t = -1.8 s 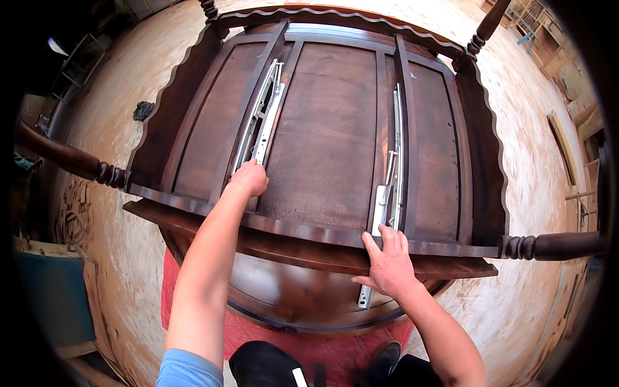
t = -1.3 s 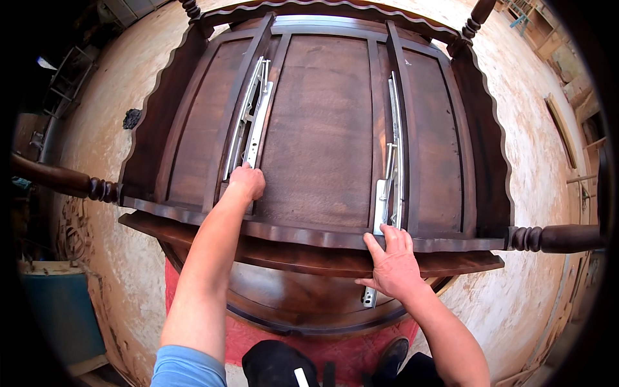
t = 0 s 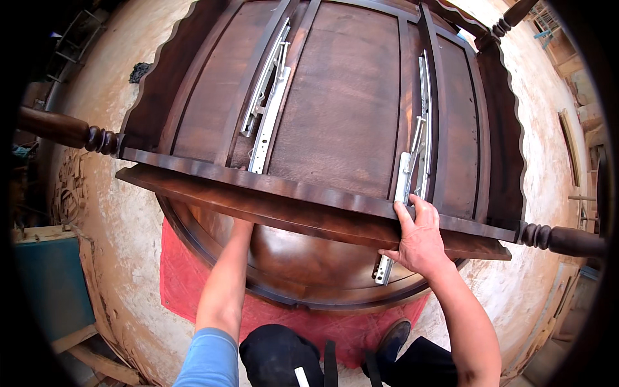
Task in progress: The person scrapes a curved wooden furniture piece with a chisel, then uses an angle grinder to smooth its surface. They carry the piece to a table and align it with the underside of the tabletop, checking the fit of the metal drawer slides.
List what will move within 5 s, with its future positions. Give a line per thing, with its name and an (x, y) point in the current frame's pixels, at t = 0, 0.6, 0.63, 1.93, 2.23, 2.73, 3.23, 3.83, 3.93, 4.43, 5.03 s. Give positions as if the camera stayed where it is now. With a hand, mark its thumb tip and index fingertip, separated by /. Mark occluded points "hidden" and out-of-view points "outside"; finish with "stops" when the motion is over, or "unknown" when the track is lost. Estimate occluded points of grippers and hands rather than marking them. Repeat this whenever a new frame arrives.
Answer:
metal table slide with perforated bracket: (268, 124) (281, 129) (276, 133) (264, 152) (265, 150) (265, 152) (264, 154) (267, 146) stops
left hand: (256, 186)/(248, 173) (259, 193)/(253, 186) (257, 198)/(252, 191) (248, 214)/(243, 223) (247, 215)/(242, 225) (246, 206)/(237, 208) (248, 201)/(247, 193) (252, 197)/(250, 187) (252, 192)/(250, 180) (254, 190)/(252, 184) (252, 200)/(249, 202)

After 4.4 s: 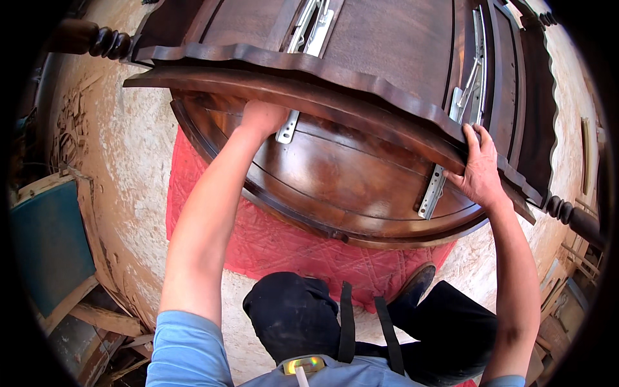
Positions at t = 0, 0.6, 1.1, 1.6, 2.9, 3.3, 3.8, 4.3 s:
left hand: (288, 99)/(284, 93) (287, 109)/(280, 113) (290, 112)/(287, 119) (289, 121)/(284, 126) (282, 126)/(273, 135) (280, 129)/(272, 132) (278, 129)/(272, 117) (279, 129)/(274, 115)
right hand: (453, 173)/(469, 122) (453, 173)/(469, 123) (458, 172)/(472, 124) (456, 173)/(472, 124) (446, 178)/(465, 126) (444, 178)/(463, 129) stops

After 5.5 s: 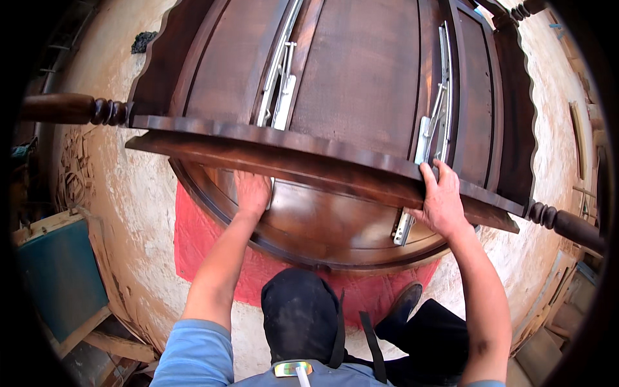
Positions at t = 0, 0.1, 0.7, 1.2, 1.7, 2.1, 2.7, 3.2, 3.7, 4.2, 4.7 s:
metal table slide with perforated bracket: (281, 116) (283, 116) (281, 113) (282, 112) (281, 117) (283, 115) (327, 111) (327, 111) hidden hidden hidden
left hand: (266, 173)/(259, 158) (266, 169)/(261, 155) (269, 152)/(263, 140) (271, 157)/(266, 148) (266, 164)/(259, 165) (268, 164)/(263, 155) (316, 348)/(303, 331) outside outside outside outside
right hand: (411, 208)/(424, 163) (410, 207)/(424, 161) (415, 206)/(427, 157) (417, 207)/(428, 158) (412, 207)/(424, 160) (405, 207)/(420, 163) (398, 224)/(417, 173) outside outside outside outside

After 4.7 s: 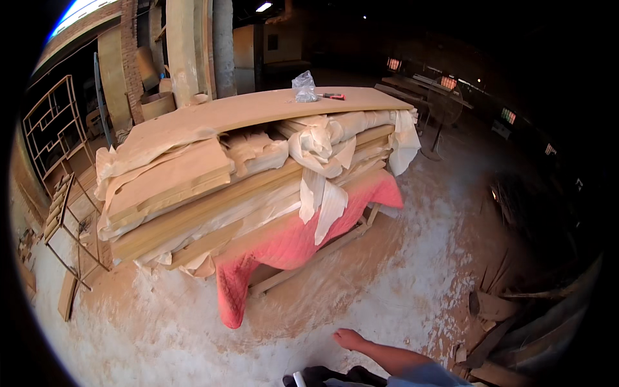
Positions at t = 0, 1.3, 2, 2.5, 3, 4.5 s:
small bunch of screws: hidden (282, 111) (277, 113) (266, 103) (275, 111) (257, 97)
left hand: outside (284, 110)/(275, 108) (277, 108)/(275, 112) (265, 97)/(268, 98) (280, 110)/(270, 110) (256, 95)/(257, 94)
right hand: (331, 337)/(333, 337) (397, 274)/(395, 277) (396, 242)/(394, 246) (394, 248)/(392, 252) stops

